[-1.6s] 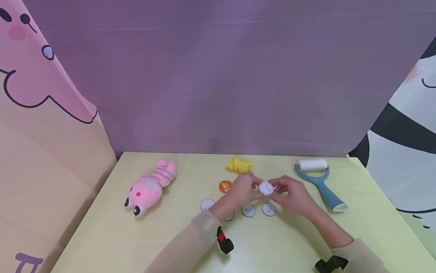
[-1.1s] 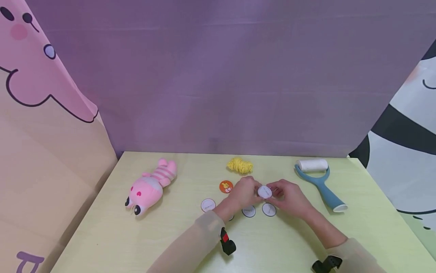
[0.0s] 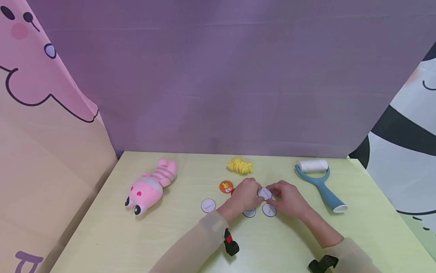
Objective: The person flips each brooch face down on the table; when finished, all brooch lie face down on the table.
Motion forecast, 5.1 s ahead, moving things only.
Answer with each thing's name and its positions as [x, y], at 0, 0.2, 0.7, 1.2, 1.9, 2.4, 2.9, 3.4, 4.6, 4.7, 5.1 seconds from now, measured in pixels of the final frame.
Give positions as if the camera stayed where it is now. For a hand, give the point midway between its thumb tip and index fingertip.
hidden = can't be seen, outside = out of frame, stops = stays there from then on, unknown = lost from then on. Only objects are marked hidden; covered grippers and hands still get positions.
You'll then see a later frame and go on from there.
round red star brooch with white back: [233, 193] [233, 193] [233, 193] [233, 193] [238, 194] [238, 193] [241, 187] [246, 179] [248, 172] stops
left hand: [269, 194] [269, 194] [261, 185] [243, 187] [241, 195] [244, 193] [247, 186] [250, 178] [251, 168] [251, 169] [252, 175]
right hand: [273, 193] [273, 193] [275, 185] [261, 185] [252, 193] [250, 195] [252, 188] [256, 181] [257, 171] stops

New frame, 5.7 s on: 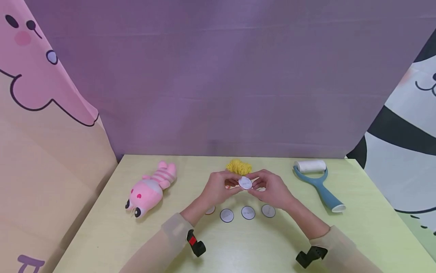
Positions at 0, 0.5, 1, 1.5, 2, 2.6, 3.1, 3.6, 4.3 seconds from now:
round red star brooch with white back: [245, 183] [244, 187] [243, 192] [241, 196] stops
left hand: [251, 183] [249, 187] [248, 191] [246, 195] [246, 196] [246, 197] [243, 194] [231, 183] [230, 184]
right hand: [255, 184] [253, 187] [252, 192] [250, 196] [249, 197] [250, 198] [250, 193] [243, 184] [238, 185]

